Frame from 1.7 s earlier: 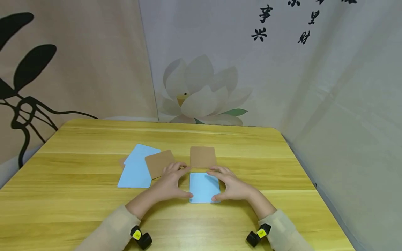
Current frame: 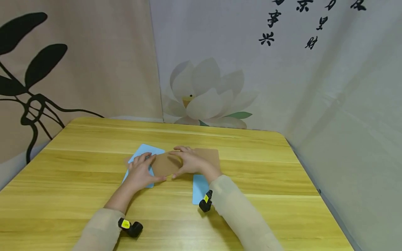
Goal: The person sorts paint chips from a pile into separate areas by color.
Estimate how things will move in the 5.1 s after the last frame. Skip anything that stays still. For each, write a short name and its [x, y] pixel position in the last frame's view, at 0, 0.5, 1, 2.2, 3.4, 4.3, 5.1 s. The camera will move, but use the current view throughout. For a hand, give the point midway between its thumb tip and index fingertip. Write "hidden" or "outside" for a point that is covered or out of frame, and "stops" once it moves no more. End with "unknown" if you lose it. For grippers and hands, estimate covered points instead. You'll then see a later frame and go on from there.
brown paint chip: [166, 165] [166, 166] [166, 166] [183, 165] [205, 159] stops
left hand: [158, 166] [158, 167] [159, 167] [175, 165] [197, 159] [199, 158] [195, 156]

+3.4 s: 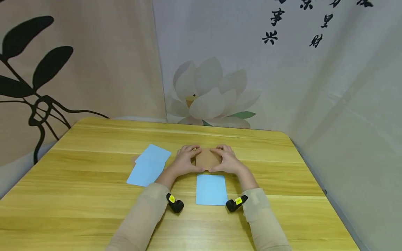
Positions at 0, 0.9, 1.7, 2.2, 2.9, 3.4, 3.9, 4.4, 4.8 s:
left hand: [200, 159] [202, 158] [198, 156] [184, 160] [152, 169] [142, 172] stops
right hand: [205, 159] [207, 159] [205, 155] [194, 160] [172, 170] [158, 173] [151, 174] stops

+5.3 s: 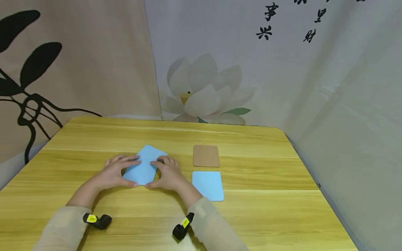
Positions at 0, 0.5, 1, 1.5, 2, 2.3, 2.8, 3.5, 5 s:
light blue paint chip: [141, 172] [141, 172] [142, 173] [143, 173] [145, 172] [152, 173] [168, 175] [190, 181] [206, 186]
left hand: [137, 172] [137, 173] [138, 174] [139, 174] [142, 173] [148, 174] [165, 177] [186, 182] [202, 189]
right hand: [145, 173] [143, 174] [145, 174] [145, 174] [148, 174] [155, 175] [172, 178] [193, 184] [209, 188]

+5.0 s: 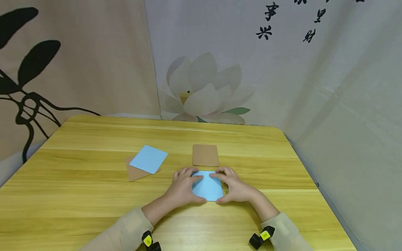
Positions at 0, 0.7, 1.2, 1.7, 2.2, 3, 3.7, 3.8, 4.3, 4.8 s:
left hand: [202, 188] [195, 184] [174, 175] [150, 165] [143, 161] [144, 161] [146, 161] [146, 161] stops
right hand: [208, 188] [205, 183] [186, 180] [170, 176] [155, 172] [149, 164] stops

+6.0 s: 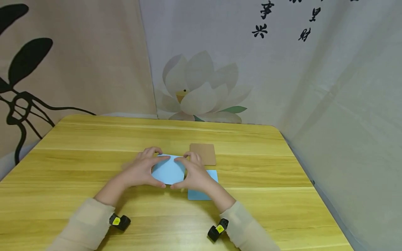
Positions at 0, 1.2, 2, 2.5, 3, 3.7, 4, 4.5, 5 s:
light blue paint chip: [168, 170] [203, 183] stops
left hand: [165, 172] [199, 185] [199, 188] [198, 188] [196, 187] [176, 181] [161, 178] [143, 176] [134, 175]
right hand: [169, 173] [203, 187] [205, 189] [205, 188] [205, 187] [195, 183] [186, 181] [166, 181] [150, 174]

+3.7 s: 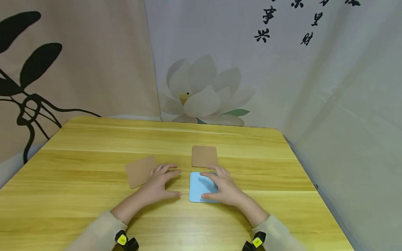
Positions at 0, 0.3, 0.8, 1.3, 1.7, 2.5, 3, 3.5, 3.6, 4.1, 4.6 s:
left hand: [179, 182] [164, 179] [146, 176] [137, 175] [133, 175] stops
right hand: [197, 184] [188, 183] [168, 182] [153, 175] [147, 171] [143, 171] unknown

